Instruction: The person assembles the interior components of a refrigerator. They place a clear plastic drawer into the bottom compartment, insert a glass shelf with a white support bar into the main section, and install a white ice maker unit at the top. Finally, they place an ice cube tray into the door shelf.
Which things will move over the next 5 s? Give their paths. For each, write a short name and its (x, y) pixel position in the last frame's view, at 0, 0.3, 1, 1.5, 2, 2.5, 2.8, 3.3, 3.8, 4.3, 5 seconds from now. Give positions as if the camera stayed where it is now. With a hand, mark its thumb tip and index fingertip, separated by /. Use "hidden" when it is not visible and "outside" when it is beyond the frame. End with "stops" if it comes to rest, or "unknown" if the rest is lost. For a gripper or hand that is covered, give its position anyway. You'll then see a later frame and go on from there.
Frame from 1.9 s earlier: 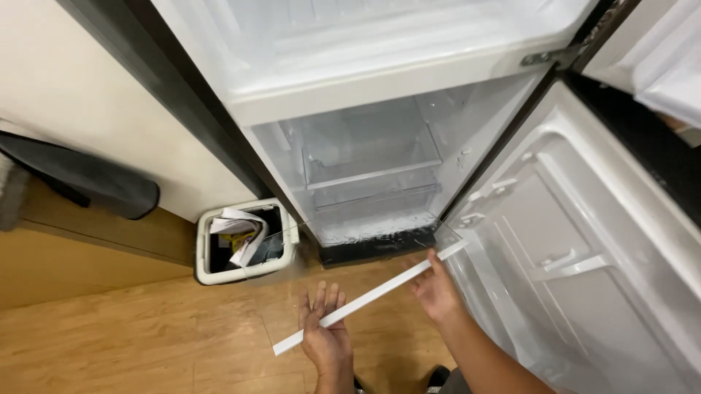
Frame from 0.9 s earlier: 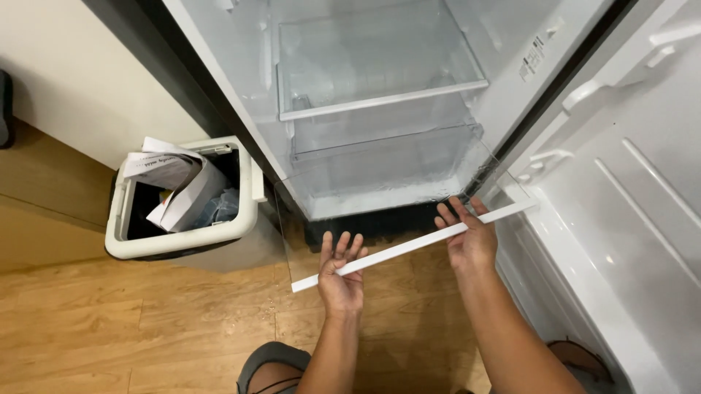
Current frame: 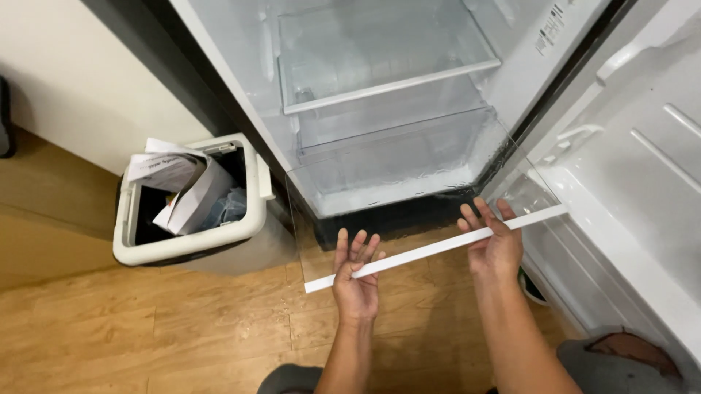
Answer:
glass shelf with white trim: (412, 197) (413, 193) (409, 178) (405, 167) (402, 143) (393, 122) (394, 112) (391, 109) (392, 107) (386, 98) (386, 98)
left hand: (358, 262)/(346, 230) (362, 257)/(346, 222) (370, 225)/(353, 194) (350, 217)/(339, 193) (352, 187)/(341, 168) (353, 166)/(361, 175) (378, 187)/(376, 158) (357, 178)/(362, 147) (367, 177)/(362, 140) (369, 177)/(367, 139) (332, 124)/(279, 15)
right hand: (493, 215)/(502, 204) (495, 215)/(504, 201) (482, 204)/(489, 190) (466, 191)/(475, 181) (461, 163)/(471, 154) (446, 143)/(449, 135) (464, 153)/(482, 138) (442, 163)/(438, 131) (445, 158)/(434, 126) (423, 165)/(417, 128) (347, 102)/(300, 18)

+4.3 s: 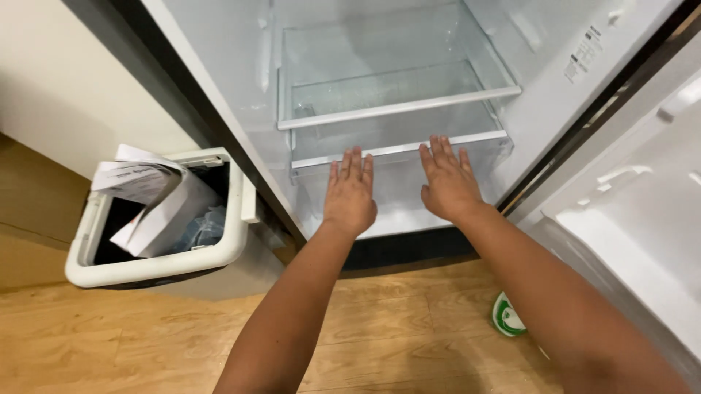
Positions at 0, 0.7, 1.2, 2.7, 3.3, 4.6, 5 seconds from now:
left hand: (365, 199)/(365, 155) (266, 129)/outside unknown
right hand: (429, 189)/(425, 145) (294, 91)/outside unknown

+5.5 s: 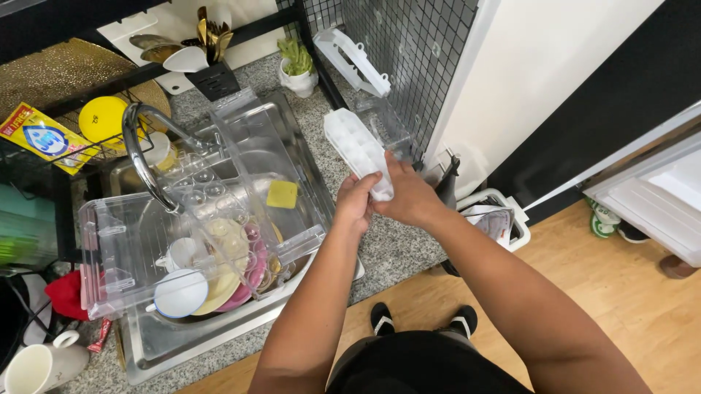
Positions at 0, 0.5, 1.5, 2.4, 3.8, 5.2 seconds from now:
white ice cube tray stack: (357, 151) (368, 138) (650, 179) outside outside outside
left hand: (378, 174)/(374, 168) (390, 166)/(380, 159) (623, 200)/(582, 173) outside outside outside
right hand: (375, 210)/(394, 150) (385, 199)/(406, 140) (684, 289)/(700, 168) outside outside outside

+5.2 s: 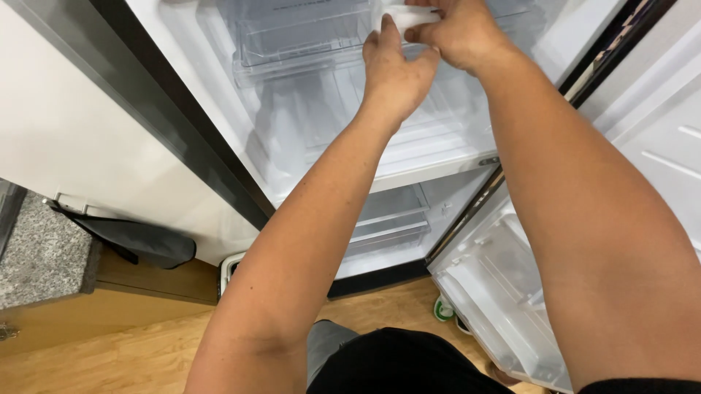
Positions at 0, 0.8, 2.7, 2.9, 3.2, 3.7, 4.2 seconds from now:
left hand: (432, 52)/(382, 17) (434, 85)/(400, 28) unknown
right hand: (412, 34)/(410, 2) (452, 22)/(467, 12) unknown

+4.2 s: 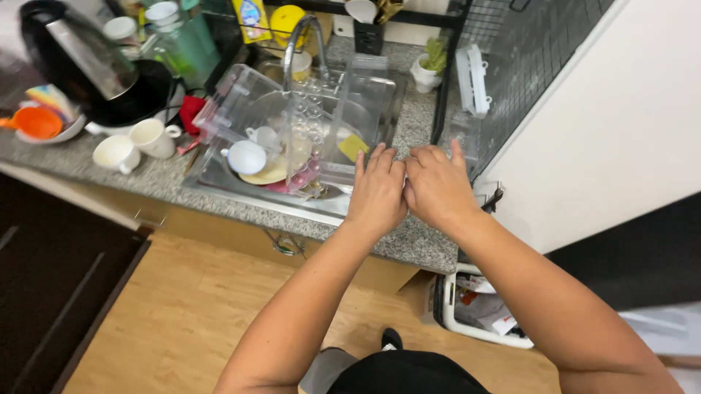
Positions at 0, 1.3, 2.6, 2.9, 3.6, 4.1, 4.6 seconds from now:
clear plastic egg tray: (310, 129) (310, 129) (277, 133) (267, 125) (245, 133) (306, 162) (471, 332)
left hand: (402, 186)/(400, 165) (318, 186)/(326, 167) (288, 149)/(283, 141) (282, 147)/(277, 136) (240, 140)/(245, 143) (289, 161)/(295, 161) (425, 291)/(427, 283)
right hand: (412, 185)/(407, 161) (319, 189)/(331, 163) (291, 172)/(302, 153) (284, 170)/(289, 155) (256, 194)/(243, 161) (328, 257)/(318, 220) outside

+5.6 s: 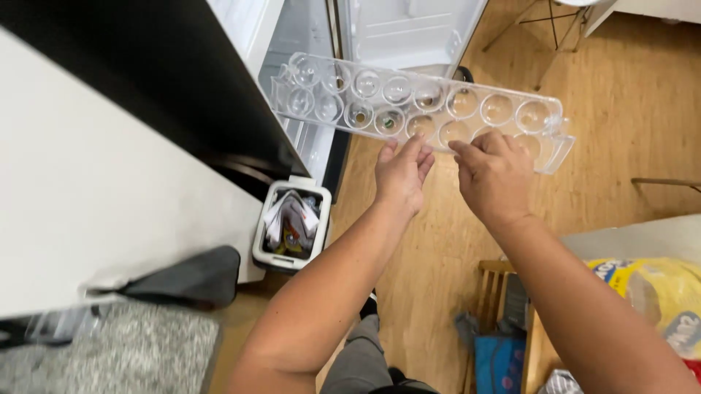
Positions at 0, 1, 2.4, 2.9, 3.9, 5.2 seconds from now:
clear plastic egg tray: (416, 109) (426, 31) hidden outside outside outside
left hand: (421, 136)/(397, 137) (428, 56)/(419, 60) outside outside outside outside
right hand: (459, 156)/(453, 150) (439, 72)/(440, 64) outside outside outside outside

